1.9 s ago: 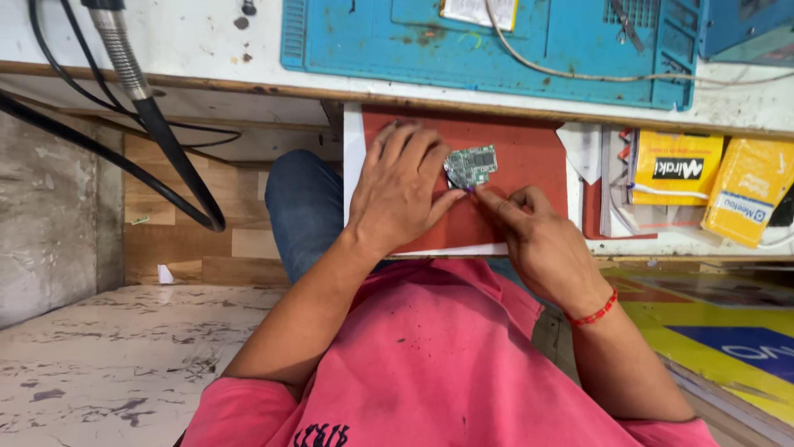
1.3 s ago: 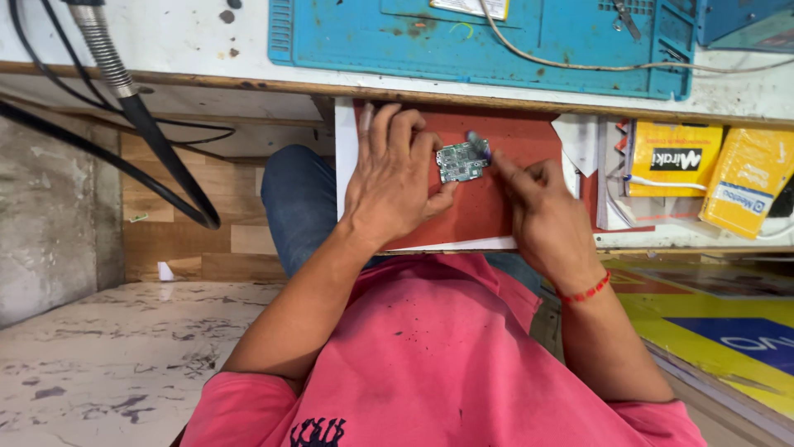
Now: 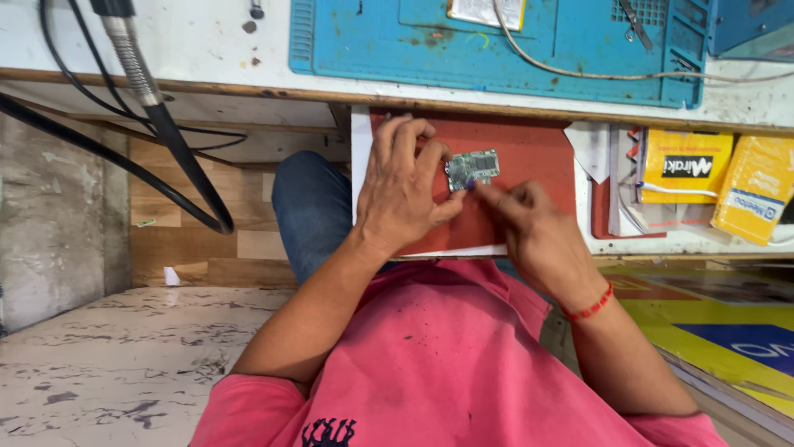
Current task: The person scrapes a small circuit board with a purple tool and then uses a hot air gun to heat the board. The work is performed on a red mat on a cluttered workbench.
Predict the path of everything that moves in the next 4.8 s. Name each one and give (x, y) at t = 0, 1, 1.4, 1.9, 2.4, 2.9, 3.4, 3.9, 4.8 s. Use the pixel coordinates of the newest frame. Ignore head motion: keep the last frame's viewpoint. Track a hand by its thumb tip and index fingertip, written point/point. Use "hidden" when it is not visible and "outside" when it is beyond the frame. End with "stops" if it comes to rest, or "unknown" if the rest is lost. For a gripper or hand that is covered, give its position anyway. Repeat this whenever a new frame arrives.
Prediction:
purple toothbrush: (496, 205) (500, 202) (496, 184) (496, 191) (555, 164) (592, 183) (587, 189) stops
black hot air gun: (112, 6) (112, 6) (112, 6) (112, 6) (97, 1) (341, 74) (513, 209) (430, 207) (447, 188)
left hand: (459, 193)/(444, 153) (458, 191)/(446, 151) (457, 191)/(445, 153) (459, 197)/(444, 155) (163, 39)/(94, 5) (337, 105)/(284, 69) (475, 280)/(432, 226) (434, 203)/(427, 176) (453, 198)/(439, 169)
right hand: (505, 215)/(480, 183) (512, 221)/(493, 177) (511, 204)/(492, 165) (515, 214)/(488, 174) (558, 193)/(564, 173) (529, 211)/(584, 171) (486, 217)/(493, 188) (519, 183)/(529, 144) (516, 182)/(512, 143)

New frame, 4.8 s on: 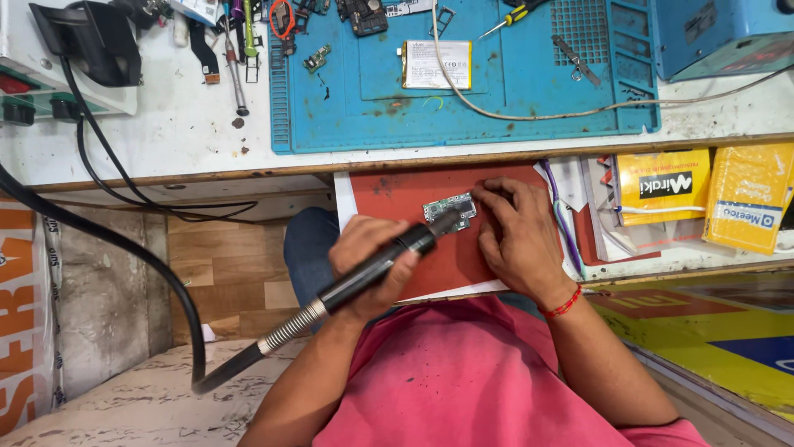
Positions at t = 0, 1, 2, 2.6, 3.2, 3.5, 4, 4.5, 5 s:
black hot air gun: (380, 266) (366, 270) (370, 270) (360, 264) (369, 268) (367, 262) (356, 257) (374, 258) (386, 259)
left hand: (419, 253)/(405, 226) (400, 250)/(393, 231) (408, 256)/(403, 240) (394, 246)/(386, 223) (401, 249)/(391, 225) (401, 246)/(391, 225) (391, 244)/(385, 223) (409, 244)/(397, 218) (426, 253)/(411, 224)

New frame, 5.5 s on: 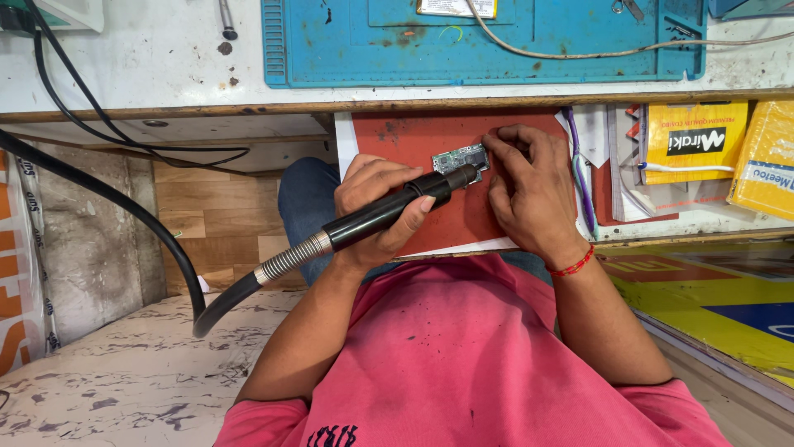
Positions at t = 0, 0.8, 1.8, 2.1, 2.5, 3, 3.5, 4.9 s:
small green circuit board: (460, 164) hidden (460, 164) (459, 165) (461, 166) (457, 169) (491, 159) (482, 161)
black hot air gun: (391, 210) (372, 211) (381, 216) (373, 208) (373, 208) (368, 211) (371, 209) (383, 215)
left hand: (434, 203)/(419, 176) (409, 192)/(399, 173) (418, 203)/(409, 178) (414, 193)/(404, 171) (415, 197)/(406, 176) (413, 198)/(404, 177) (409, 195)/(400, 172) (420, 203)/(409, 180)

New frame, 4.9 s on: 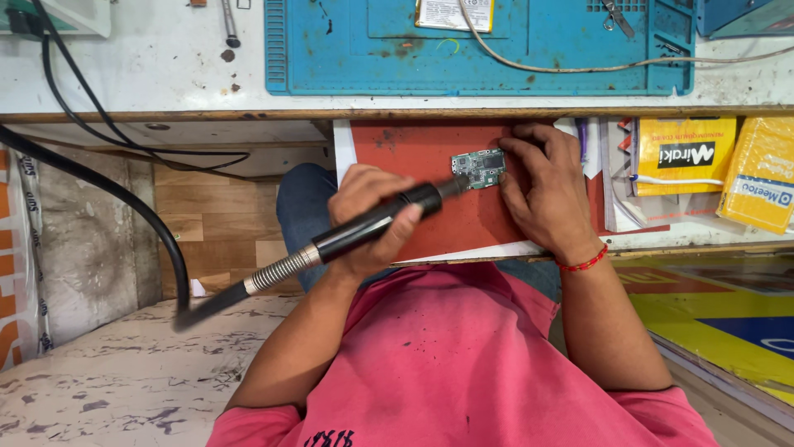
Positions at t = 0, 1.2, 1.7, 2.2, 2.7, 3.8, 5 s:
black hot air gun: (380, 221) (385, 224) (388, 223) (390, 224) (388, 226) (365, 238) (369, 236)
left hand: (416, 209)/(406, 187) (427, 215)/(416, 189) (429, 218)/(419, 190) (432, 222)/(420, 195) (431, 224)/(421, 196) (405, 227)/(395, 200) (406, 224)/(396, 195)

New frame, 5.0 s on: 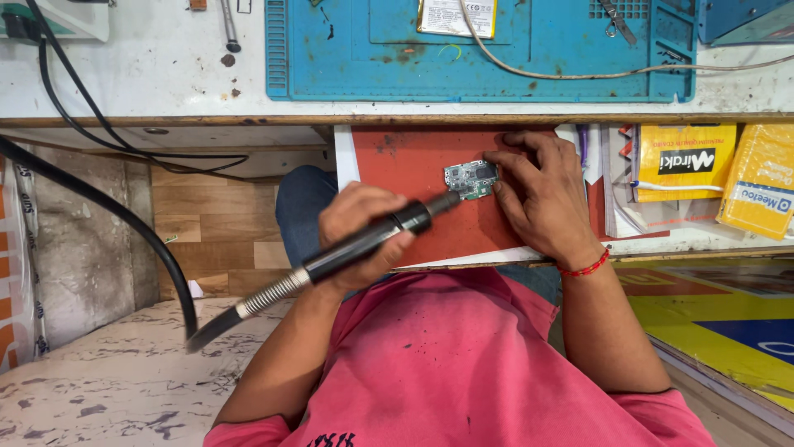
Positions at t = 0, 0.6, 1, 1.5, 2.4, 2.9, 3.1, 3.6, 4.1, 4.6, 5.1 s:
small green circuit board: (471, 179) (470, 179) (469, 180) (469, 179) (467, 190) (468, 189) (465, 190) (465, 193) (461, 189) (475, 178) (474, 179)
black hot air gun: (371, 241) (365, 236) (370, 242) (372, 245) (364, 232) (368, 230) (367, 225) (371, 226) (375, 237) (361, 234) (376, 242)
right hand: (500, 184)/(491, 154) (497, 185)/(488, 156) (498, 185)/(489, 156) (497, 186)/(488, 157) (493, 194)/(484, 166) (493, 195)/(488, 160) (491, 195)/(484, 164) (488, 198)/(485, 169) (488, 198)/(486, 168) (475, 214)/(509, 194) (472, 214)/(493, 155)

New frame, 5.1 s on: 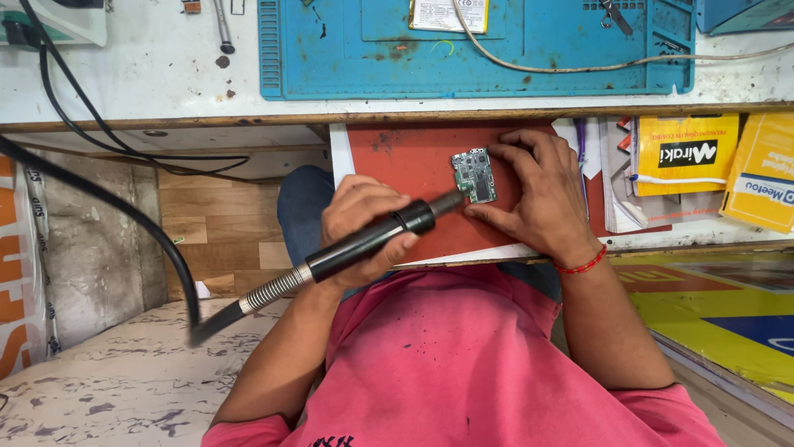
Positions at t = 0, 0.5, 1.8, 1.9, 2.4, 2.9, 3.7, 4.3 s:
black hot air gun: (375, 240) (367, 243) (370, 241) (366, 231) (355, 229) (359, 231) (369, 244) (358, 236)
left hand: (415, 232)/(400, 199) (407, 235)/(396, 202) (409, 233)/(397, 198) (410, 231)/(395, 196) (398, 226)/(387, 197) (403, 223)/(389, 197) (406, 233)/(391, 202) (398, 224)/(386, 197)
right hand: (472, 210)/(492, 151) (490, 195)/(484, 158) (490, 187)/(483, 158) (490, 188)/(483, 158) (490, 185)/(487, 154) stops

